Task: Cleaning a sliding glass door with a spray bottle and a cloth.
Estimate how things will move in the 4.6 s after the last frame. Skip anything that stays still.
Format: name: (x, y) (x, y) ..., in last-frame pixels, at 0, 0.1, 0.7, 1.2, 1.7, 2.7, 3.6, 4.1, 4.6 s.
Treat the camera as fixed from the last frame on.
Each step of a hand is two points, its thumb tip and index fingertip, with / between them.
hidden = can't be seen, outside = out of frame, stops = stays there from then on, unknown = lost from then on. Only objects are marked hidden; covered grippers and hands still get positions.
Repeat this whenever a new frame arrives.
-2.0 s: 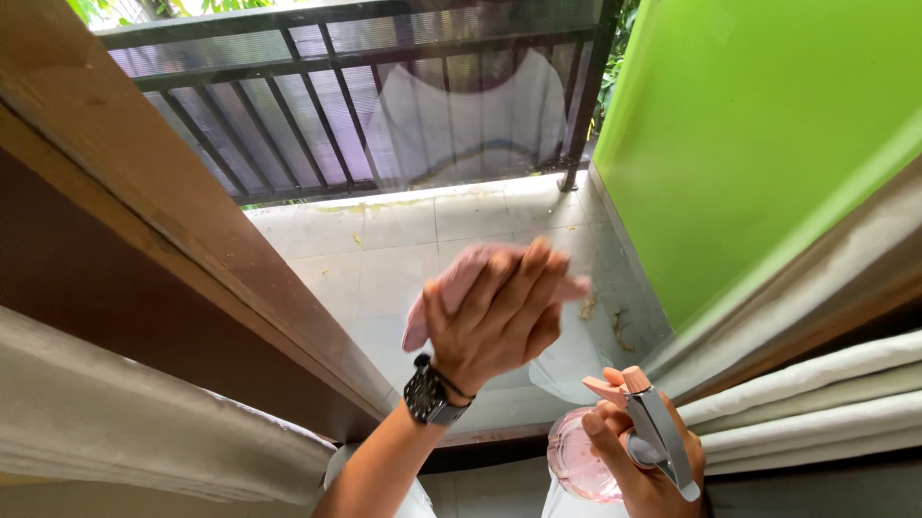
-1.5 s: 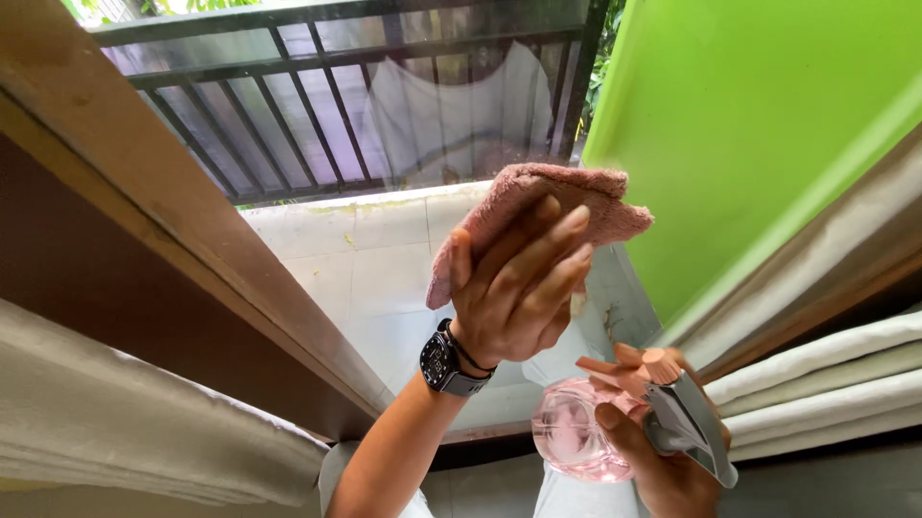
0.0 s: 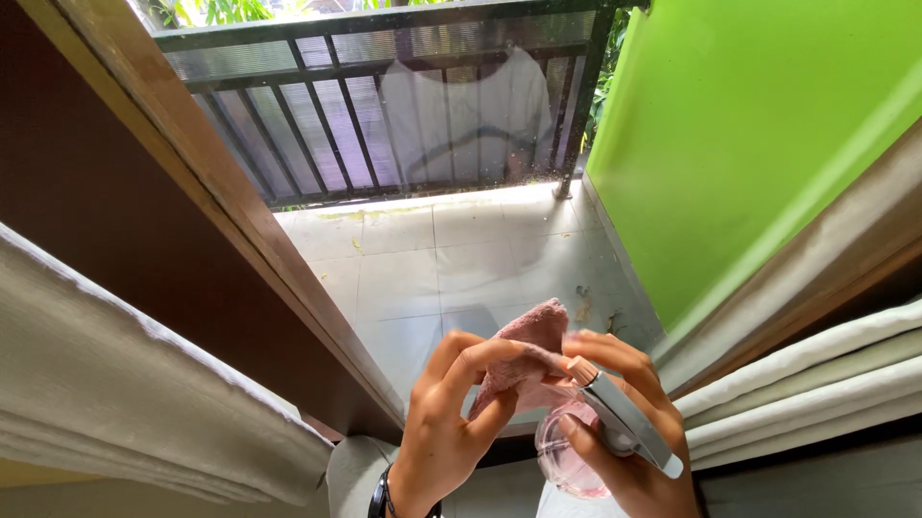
pink cleaning cloth: (524, 357) (520, 366) (516, 381) (520, 377) (570, 357) (566, 392) (619, 402) (635, 413) (612, 264)
pink spray bottle with grey trigger head: (594, 436) (594, 438) (590, 455) (591, 462) (590, 469) (532, 436) (506, 439) (504, 439) (480, 423)
left hand: (516, 394)/(518, 347) (509, 399)/(506, 344) (519, 422)/(507, 367) (506, 411)/(505, 354) (529, 460)/(538, 374) (567, 468)/(570, 424) (524, 456)/(522, 430) (531, 437)/(526, 431) (510, 434)/(502, 399)
right hand: (560, 429)/(561, 367) (562, 434)/(560, 377) (554, 459)/(539, 407) (555, 476)/(539, 420) (547, 476)/(552, 420) (543, 470)/(535, 377) (638, 402)/(630, 402) (670, 422)/(632, 390) (595, 286)/(610, 261)

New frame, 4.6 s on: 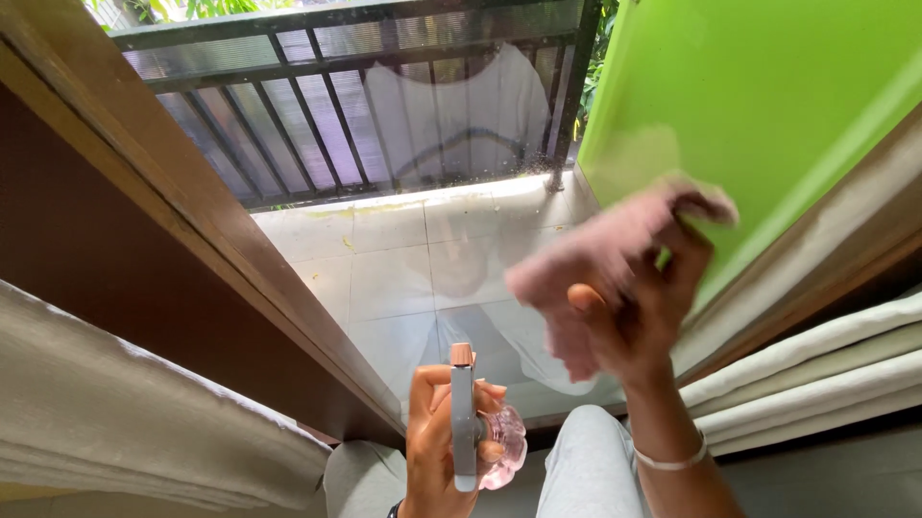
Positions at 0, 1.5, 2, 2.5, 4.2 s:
pink cleaning cloth: (612, 266) (700, 161) (398, 210) (582, 247) (560, 263)
pink spray bottle with grey trigger head: (478, 432) (436, 436) (430, 444) (414, 451) (481, 443)
left hand: (509, 444)/(501, 406) (435, 427)/(418, 364) (440, 436)/(415, 378) (426, 441)/(407, 382) (511, 435)/(480, 365)
right hand: (595, 290)/(609, 263) (589, 202)/(697, 114) (385, 222)/(333, 187) (499, 266)/(497, 239) (487, 301)/(448, 281)

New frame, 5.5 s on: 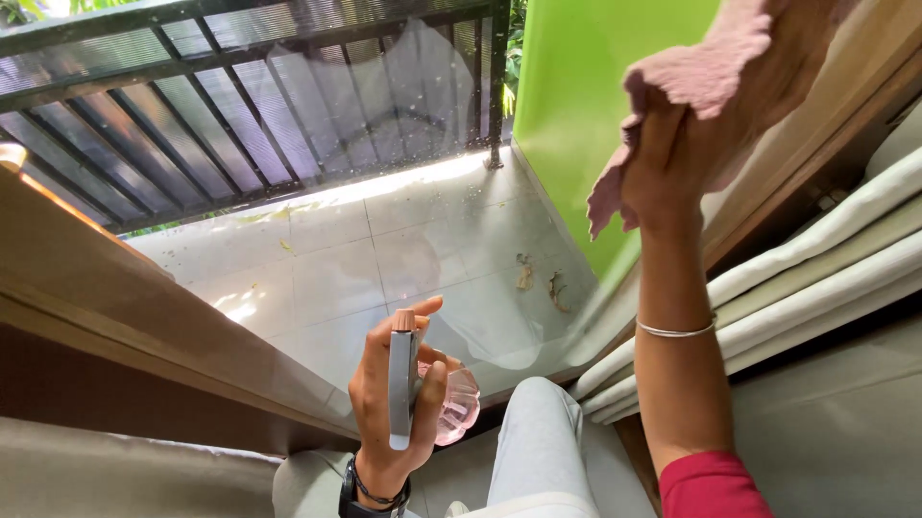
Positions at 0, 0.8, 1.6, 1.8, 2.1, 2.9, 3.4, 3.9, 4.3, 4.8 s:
pink cleaning cloth: (706, 101) (441, 273) (553, 172) (620, 163) (516, 250) (711, 114) (541, 235) (804, 115) (727, 214) (831, 94)
pink spray bottle with grey trigger head: (425, 391) (404, 412) (402, 416) (415, 411) (451, 391) (508, 368) (517, 358) (518, 365) (535, 364) (527, 368)
left hand: (443, 362)/(422, 324) (411, 388)/(393, 332) (412, 388)/(402, 342) (428, 381)/(416, 330) (467, 363)/(463, 314) (520, 342)/(515, 292) (530, 336)/(520, 290) (527, 345)/(519, 303) (548, 348)/(542, 307) (535, 352)/(529, 312)
right hand: (668, 93)/(750, 33) (375, 298)/(374, 250) (462, 201)/(472, 171) (564, 171)/(618, 111) (468, 258)/(482, 223) (650, 113)/(735, 43) (496, 268)/(484, 233) (721, 116)/(804, 51) (696, 173)/(825, 158) (757, 89)/(868, 11)

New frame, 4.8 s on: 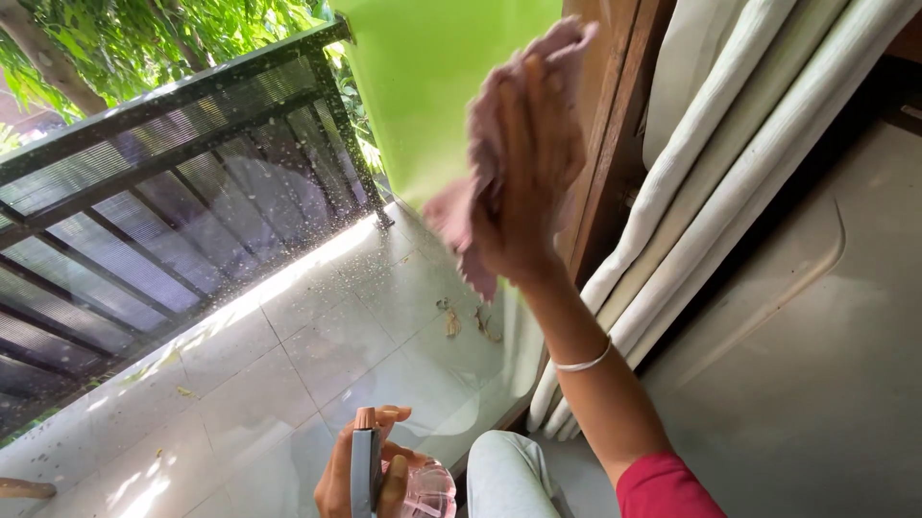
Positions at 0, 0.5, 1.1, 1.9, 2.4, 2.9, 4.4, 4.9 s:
pink cleaning cloth: (519, 151) (536, 201) (372, 328) (322, 406) (288, 461) (54, 464) outside outside
pink spray bottle with grey trigger head: (396, 475) (386, 493) outside outside outside outside outside outside
left hand: (401, 453)/(383, 414) (390, 466)/(372, 417) (350, 486)/(326, 438) outside outside outside outside outside
right hand: (469, 159)/(501, 88) (508, 186)/(567, 141) (330, 337)/(359, 267) (292, 429)/(276, 399) (254, 507)/(233, 490) outside outside outside

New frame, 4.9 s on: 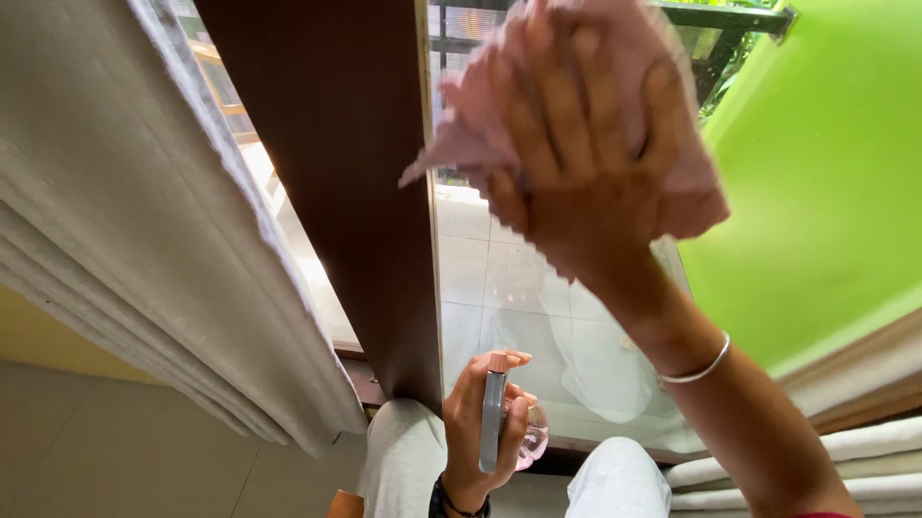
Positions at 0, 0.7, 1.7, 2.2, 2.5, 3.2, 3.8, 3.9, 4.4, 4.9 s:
pink cleaning cloth: (576, 122) (594, 326) (611, 326) (775, 180) (728, 213) (581, 236) (829, 193) (752, 245) (749, 188) (700, 228)
pink spray bottle with grey trigger head: (509, 424) (523, 420) (566, 416) (560, 423) (562, 422) (566, 412) (581, 405) (584, 408) (587, 420) (576, 418)
left hand: (523, 400)/(519, 362) (535, 394)/(534, 354) (578, 396)/(579, 358) (573, 395)/(569, 364) (576, 396)/(571, 357) (580, 396)/(571, 351) (590, 387)/(588, 355) (598, 392)/(594, 359) (602, 399)/(597, 364) (593, 394)/(584, 362)
right hand: (474, 150)/(481, 71) (565, 343)/(521, 325) (569, 347)/(533, 323) (625, 223)/(666, 141) (617, 243)/(654, 172) (508, 250)/(475, 230) (700, 217)/(785, 138) (662, 254)/(710, 190) (666, 180)/(649, 165) (610, 226)/(623, 193)

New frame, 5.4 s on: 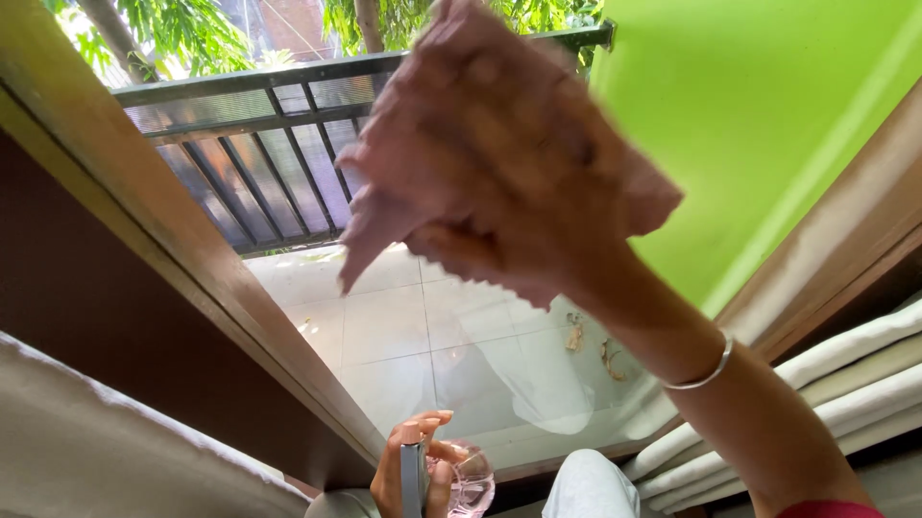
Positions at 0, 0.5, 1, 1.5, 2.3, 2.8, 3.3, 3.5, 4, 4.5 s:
pink cleaning cloth: (497, 158) (655, 199) (554, 285) (527, 248) (578, 219) (486, 310) (487, 215) (447, 268) (480, 334) (476, 281)
pink spray bottle with grey trigger head: (439, 478) (455, 476) (459, 476) (469, 486) (459, 437) (465, 443) (435, 457) (419, 460) (405, 467) (421, 480)
left hand: (445, 464)/(437, 427) (461, 458)/(453, 424) (468, 454)/(460, 423) (476, 464)/(465, 436) (484, 409)/(475, 370) (492, 421)/(493, 374) (470, 426)/(469, 384) (447, 427)/(448, 381) (430, 438)/(426, 404) (455, 444)/(451, 408)
right hand: (408, 230)/(402, 130) (592, 205)/(666, 135) (497, 303)/(482, 281) (455, 280)/(452, 236) (486, 259)/(505, 196) (434, 332)/(416, 301) (399, 254)/(401, 189) (391, 308)/(379, 257) (431, 352)/(403, 333) (409, 316)/(407, 258)

